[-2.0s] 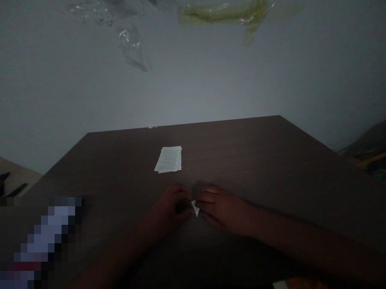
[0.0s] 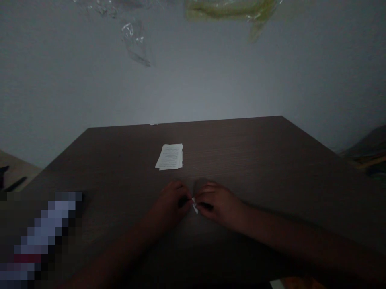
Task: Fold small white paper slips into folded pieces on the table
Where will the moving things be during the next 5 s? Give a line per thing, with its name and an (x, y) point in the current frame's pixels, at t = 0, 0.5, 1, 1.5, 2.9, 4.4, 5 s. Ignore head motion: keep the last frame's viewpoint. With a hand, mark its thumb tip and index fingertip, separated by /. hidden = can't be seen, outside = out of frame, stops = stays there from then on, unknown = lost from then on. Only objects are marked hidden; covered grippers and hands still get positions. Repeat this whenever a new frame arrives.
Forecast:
small folded white paper slip: (195, 206) (195, 207) (198, 203) (199, 202) (199, 201) (199, 199) (193, 191)
left hand: (188, 202)/(188, 203) (186, 202)/(189, 202) (189, 207)/(195, 208) (192, 208)/(194, 209) (196, 210)/(199, 210) (192, 206)/(197, 207) (190, 199)/(195, 192)
right hand: (194, 208)/(193, 209) (193, 227)/(190, 206) (201, 201)/(195, 199) (204, 192)/(203, 190) (204, 198)/(202, 200) (206, 187)/(205, 194) (205, 199)/(209, 205)

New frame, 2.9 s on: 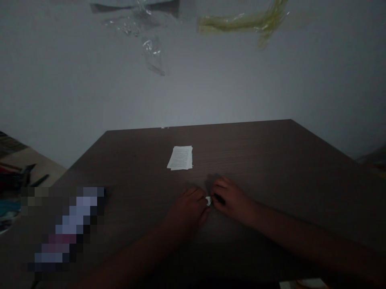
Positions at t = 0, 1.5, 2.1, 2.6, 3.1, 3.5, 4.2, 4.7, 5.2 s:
small folded white paper slip: (208, 201) (208, 199) (203, 191) (206, 195) (210, 200) (210, 199) (210, 197) (211, 197) (210, 193)
left hand: (205, 209)/(208, 210) (202, 206)/(206, 206) (199, 198)/(204, 191) (204, 199)/(207, 195) (208, 203)/(215, 200) (207, 202)/(214, 196) (206, 201)/(215, 195) (207, 202)/(215, 196) (207, 200)/(213, 194)
right hand: (213, 198)/(211, 200) (215, 187)/(214, 194) (214, 199)/(218, 205) (211, 202)/(219, 208) (208, 201)/(210, 206) (208, 200)/(209, 206) (209, 202)/(213, 208) (210, 203)/(213, 208) (210, 199)/(209, 202)

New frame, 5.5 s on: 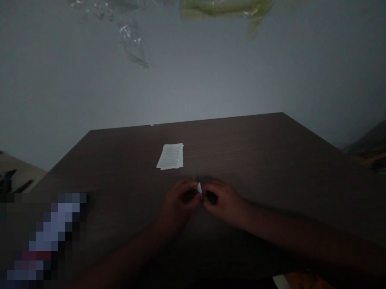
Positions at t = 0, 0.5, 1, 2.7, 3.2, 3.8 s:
small folded white paper slip: (200, 189) (200, 192) (205, 196) (200, 192) (201, 198) (200, 199)
left hand: (199, 196)/(202, 191) (199, 196)/(203, 189) (200, 204)/(208, 192) (197, 193)/(196, 193) (198, 197)/(195, 201) (191, 196)/(198, 198)
right hand: (200, 199)/(200, 200) (198, 196)/(199, 197) (201, 197)/(201, 197) (204, 195)/(205, 188) (203, 197)/(206, 193) (202, 197)/(200, 198)

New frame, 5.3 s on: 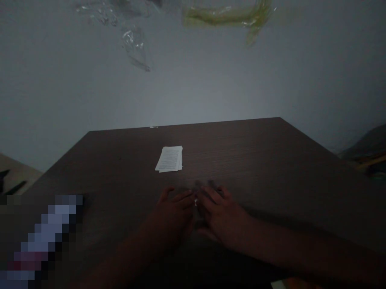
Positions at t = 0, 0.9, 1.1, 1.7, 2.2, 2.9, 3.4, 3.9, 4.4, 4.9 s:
left hand: (189, 218)/(195, 211) (190, 226)/(201, 207) (189, 227)/(201, 205) (193, 226)/(202, 205) (190, 222)/(202, 208) (191, 213)/(199, 205) (193, 211)/(205, 199) (199, 204)/(195, 203) (197, 204)/(198, 210) (198, 204)/(199, 210)
right hand: (197, 227)/(195, 208) (203, 213)/(199, 206) (206, 214)/(203, 211) (206, 211)/(198, 202) (205, 211)/(202, 204) (209, 202)/(208, 205) (204, 199)/(203, 204) (200, 203)/(200, 204) (199, 203)/(198, 205) (198, 206)/(201, 208)

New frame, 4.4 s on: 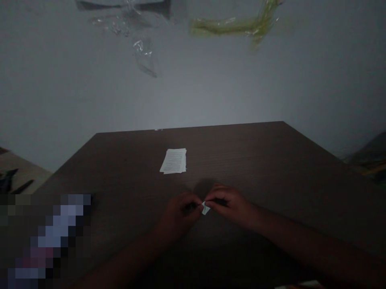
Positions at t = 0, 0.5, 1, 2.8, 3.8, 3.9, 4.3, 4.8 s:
small folded white paper slip: (205, 208) (204, 208) (204, 202) (203, 202) (198, 200) (197, 201) (197, 202) (195, 206)
left hand: (201, 206)/(201, 212) (202, 206)/(203, 212) (197, 198)/(197, 203) (194, 202)/(197, 196) (190, 208)/(196, 207) (189, 209)/(196, 206) (192, 209)/(195, 209) (186, 218)/(198, 206)
right hand: (202, 204)/(202, 207) (202, 208)/(204, 210) (204, 198)/(207, 203) (205, 201)/(208, 199) (206, 212)/(196, 208) (206, 212)/(197, 208) (206, 217)/(193, 208) (200, 208)/(194, 208)

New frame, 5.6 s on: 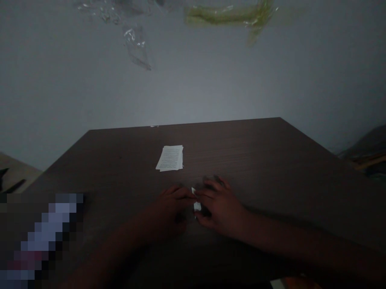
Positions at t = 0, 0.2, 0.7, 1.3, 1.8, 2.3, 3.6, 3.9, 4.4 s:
left hand: (179, 221)/(203, 209) (181, 220)/(202, 208) (189, 208)/(196, 202) (193, 219)/(195, 218) (197, 225)/(200, 212) (190, 225)/(200, 209) (193, 221)/(200, 211) (192, 226)/(199, 211) (197, 235)/(202, 209)
right hand: (194, 214)/(189, 197) (192, 223)/(188, 197) (199, 204)/(200, 204) (206, 194)/(206, 196) (203, 213)/(193, 206) (203, 219)/(190, 206) (202, 209)/(199, 189) (200, 212)/(199, 187) (197, 220)/(192, 196)

